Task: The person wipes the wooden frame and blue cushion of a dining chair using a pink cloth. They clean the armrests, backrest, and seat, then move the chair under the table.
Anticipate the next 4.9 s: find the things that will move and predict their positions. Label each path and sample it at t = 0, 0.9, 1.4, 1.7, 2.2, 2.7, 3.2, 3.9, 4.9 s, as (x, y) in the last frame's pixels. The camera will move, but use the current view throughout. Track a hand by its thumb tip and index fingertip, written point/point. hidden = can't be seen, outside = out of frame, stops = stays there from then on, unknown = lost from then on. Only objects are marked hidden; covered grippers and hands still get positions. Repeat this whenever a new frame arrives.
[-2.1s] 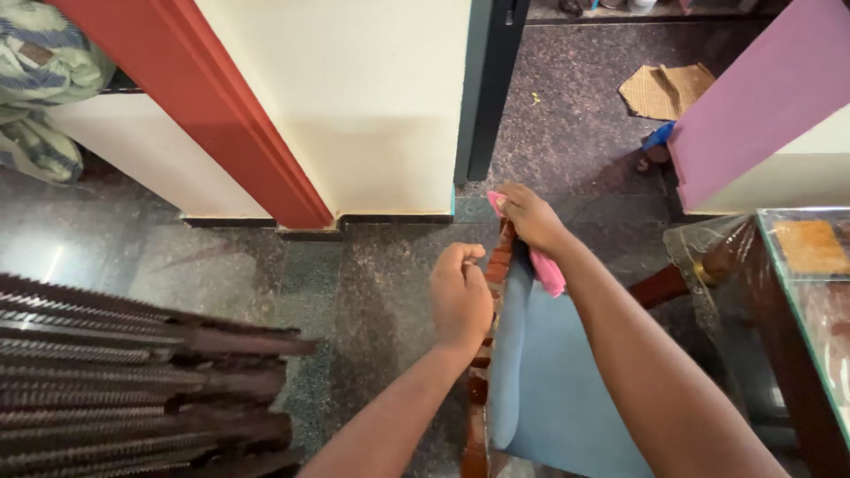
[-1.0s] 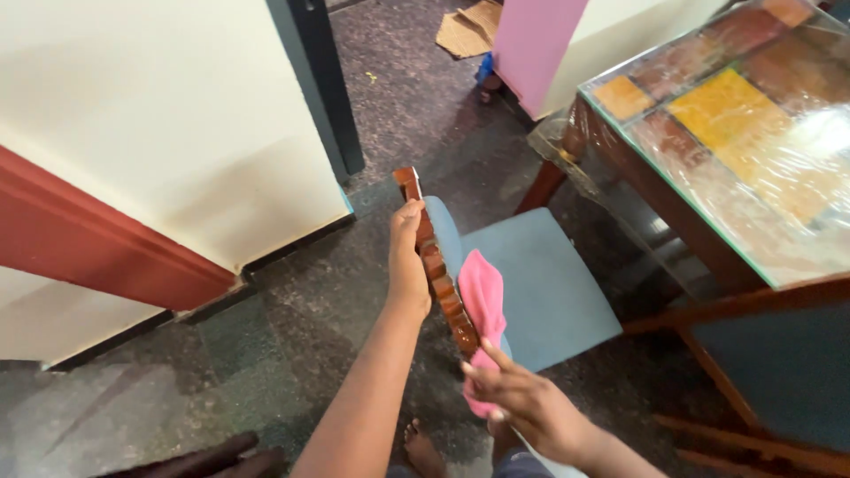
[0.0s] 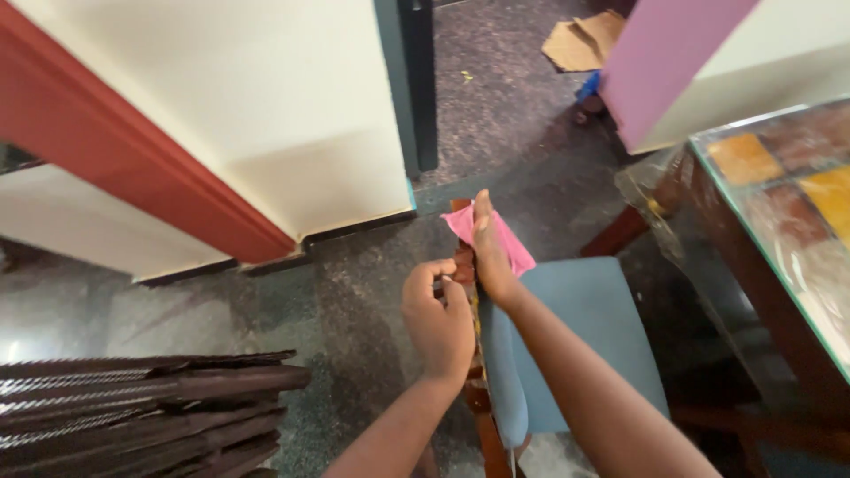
pink cloth: (491, 236) (492, 243) (517, 428) (494, 403) (483, 330) (470, 234) (470, 206) (486, 352) outside
left hand: (447, 280)/(451, 268) (453, 277)/(456, 265) (447, 270)/(449, 261) (446, 269)/(450, 239) (413, 253)/(463, 250) (428, 277)/(457, 268) (438, 267)/(455, 276) (444, 263)/(439, 252) outside/(590, 477)
right hand: (472, 220)/(471, 196) (502, 299)/(483, 280) outside/(498, 467) outside/(472, 423) (434, 366)/(483, 293) (417, 235)/(467, 198) (468, 205)/(456, 202) (473, 437)/(473, 382) outside

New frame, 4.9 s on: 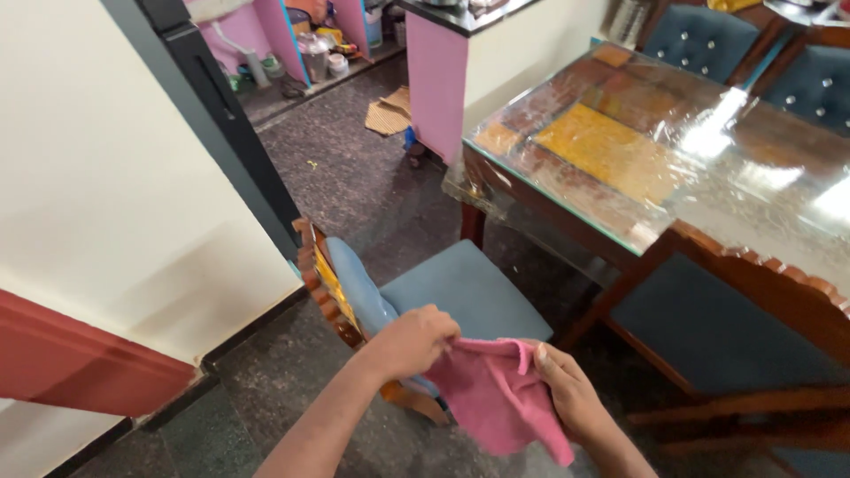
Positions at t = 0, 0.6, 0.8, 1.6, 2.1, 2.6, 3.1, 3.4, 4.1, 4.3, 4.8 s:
pink cloth: (498, 396) (409, 384) (407, 372) (475, 367) (503, 335) (490, 345) (494, 344) (481, 359) (485, 368) (493, 350) (473, 403)
left hand: (448, 342)/(451, 339) (388, 343)/(398, 336) (401, 350)/(418, 338) (492, 354)/(481, 351) (516, 326)/(508, 320) (509, 320)/(501, 315) (505, 332)/(499, 328) (481, 333)/(477, 333) (485, 322)/(479, 320) (493, 311)/(489, 308) (490, 322)/(484, 321)
right hand: (539, 342)/(506, 346) (446, 372)/(413, 392) (423, 374)/(403, 371) (460, 388)/(456, 391) (498, 355)/(487, 346) (485, 352)/(474, 352) (486, 349)/(473, 352) (476, 355)/(460, 358) (482, 362)/(469, 361) (484, 348)/(468, 349) (493, 366)/(483, 374)

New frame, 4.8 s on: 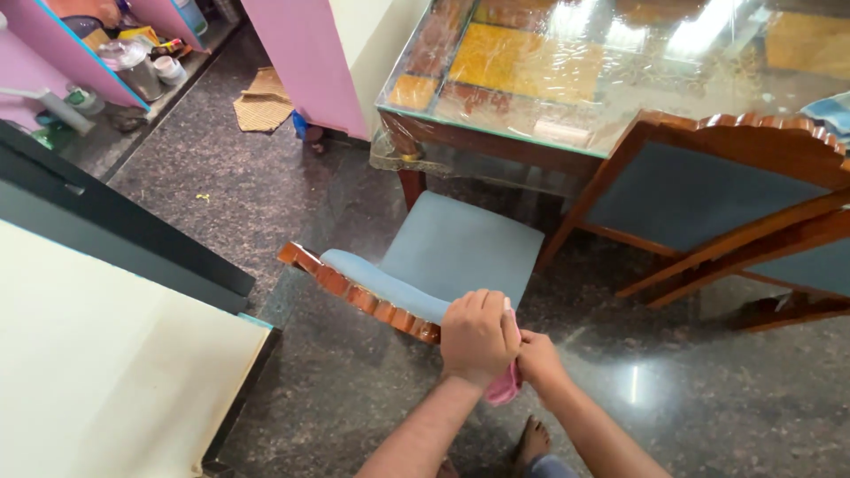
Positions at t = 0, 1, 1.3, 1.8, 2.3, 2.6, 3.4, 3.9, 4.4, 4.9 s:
pink cloth: (505, 384) (484, 367) (488, 363) hidden hidden hidden (498, 335) (485, 357) (498, 341) (491, 323)
left hand: (508, 311)/(500, 312) (493, 287)/(486, 295) (486, 285)/(475, 285) (496, 288)/(479, 298) (495, 282)/(480, 290) (492, 287)/(481, 292) (495, 286)/(481, 287) (498, 283)/(487, 285) (493, 278)/(485, 282) (414, 250)/(399, 244)
right hand: (507, 340)/(501, 351) (470, 326)/(461, 339) (472, 335)/(470, 350) (476, 313)/(461, 326) (484, 325)/(470, 335) (482, 325)/(471, 330) (485, 328)/(474, 343) (492, 318)/(477, 330) (505, 317)/(500, 323) (497, 311)/(491, 308)

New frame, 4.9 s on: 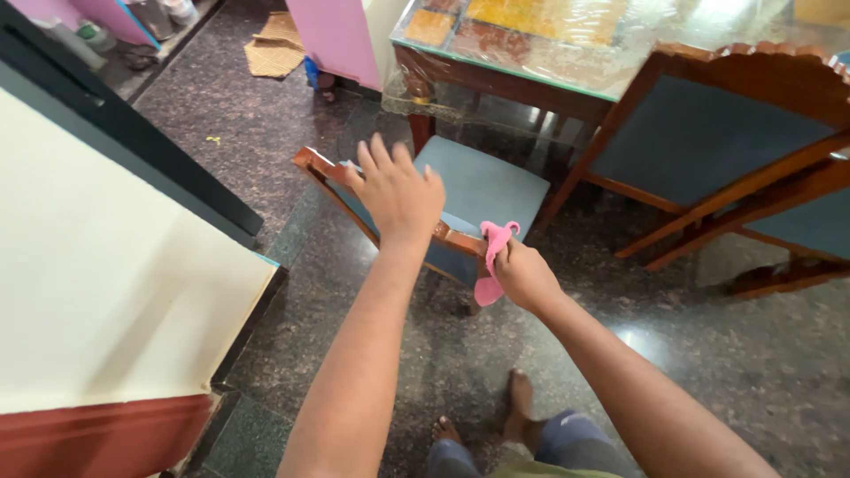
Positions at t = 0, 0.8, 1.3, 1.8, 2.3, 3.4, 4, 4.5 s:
pink cloth: (493, 259) (483, 259) (476, 259) (482, 284) (486, 282) (481, 263) (487, 260) (470, 242)
left hand: (423, 171)/(408, 164) (422, 167)/(415, 174) (422, 164)/(415, 171) (415, 170)/(413, 177) (410, 172)/(407, 180) (426, 171)/(421, 177) (441, 175)/(430, 190) (440, 175)/(430, 191)
right hand: (500, 246)/(494, 245) (490, 259)/(493, 250) (483, 248)/(488, 253) (477, 271)/(478, 287) (485, 269)/(475, 281) (481, 232)/(468, 251) (489, 226)/(481, 243) (476, 259)/(490, 246)

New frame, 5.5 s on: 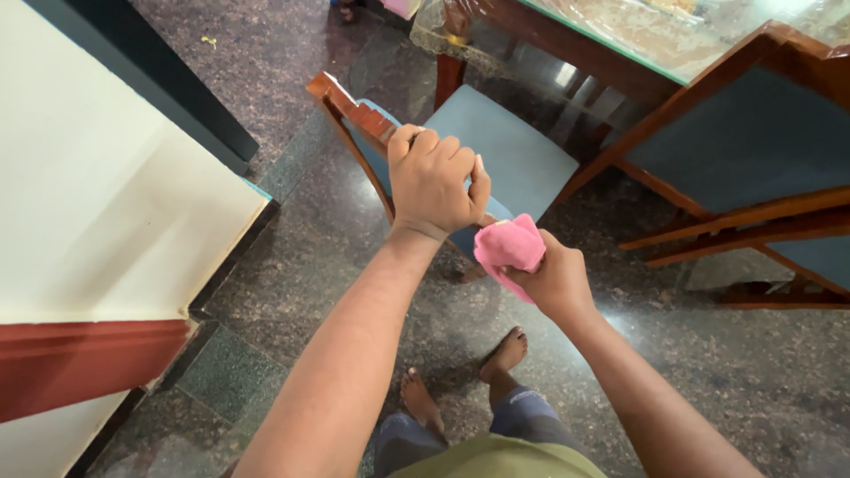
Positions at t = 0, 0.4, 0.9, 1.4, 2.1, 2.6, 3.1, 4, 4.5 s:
pink cloth: (507, 250) (523, 284) (523, 260) (531, 254) (521, 267) (526, 269) (500, 278) (500, 267) (538, 262)
left hand: (476, 157)/(461, 175) (474, 160)/(459, 178) (482, 164)/(468, 186) (486, 164)/(469, 187) (487, 167)/(472, 182) (487, 158)/(471, 180) (487, 171)/(470, 191) (478, 188)/(460, 202) (512, 173)/(497, 190)
right hand: (502, 267)/(518, 241) (516, 294)/(523, 285) (498, 275)/(497, 265) (520, 284)/(520, 262) (499, 287)/(498, 285) (519, 286)/(509, 276) (485, 279)/(482, 256) (482, 285)/(481, 281) (517, 280)/(526, 265)

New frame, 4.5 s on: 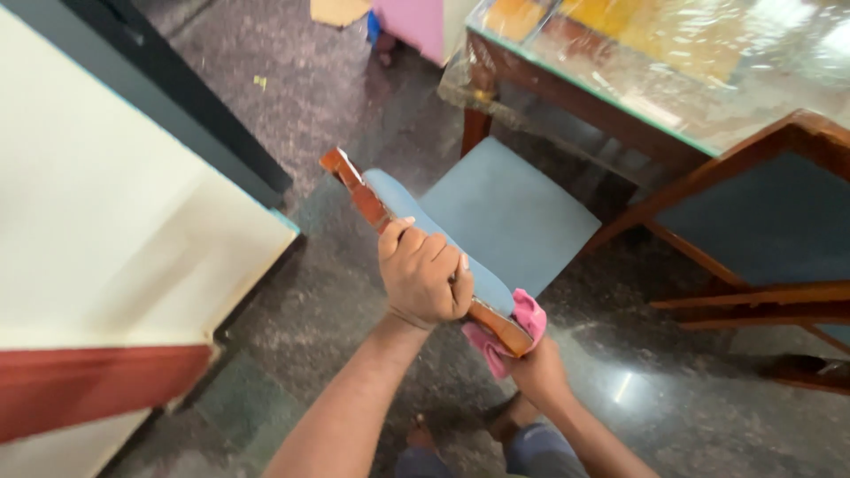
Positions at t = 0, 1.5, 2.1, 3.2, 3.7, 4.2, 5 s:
pink cloth: (515, 328) (526, 305) (502, 319) (377, 287) (315, 215) (290, 177) (409, 308)
left hand: (465, 255)/(451, 269) (474, 265)/(460, 284) (435, 267)/(423, 275) (269, 247)/(308, 198) (250, 241)/(276, 228) (291, 187)/(313, 184) (235, 190)/(276, 186)
right hand: (492, 345)/(504, 329) (528, 302)/(508, 293) (497, 335)/(487, 332) (368, 316)/(371, 239) (297, 221)/(308, 169) (294, 156)/(288, 157) (412, 317)/(392, 274)

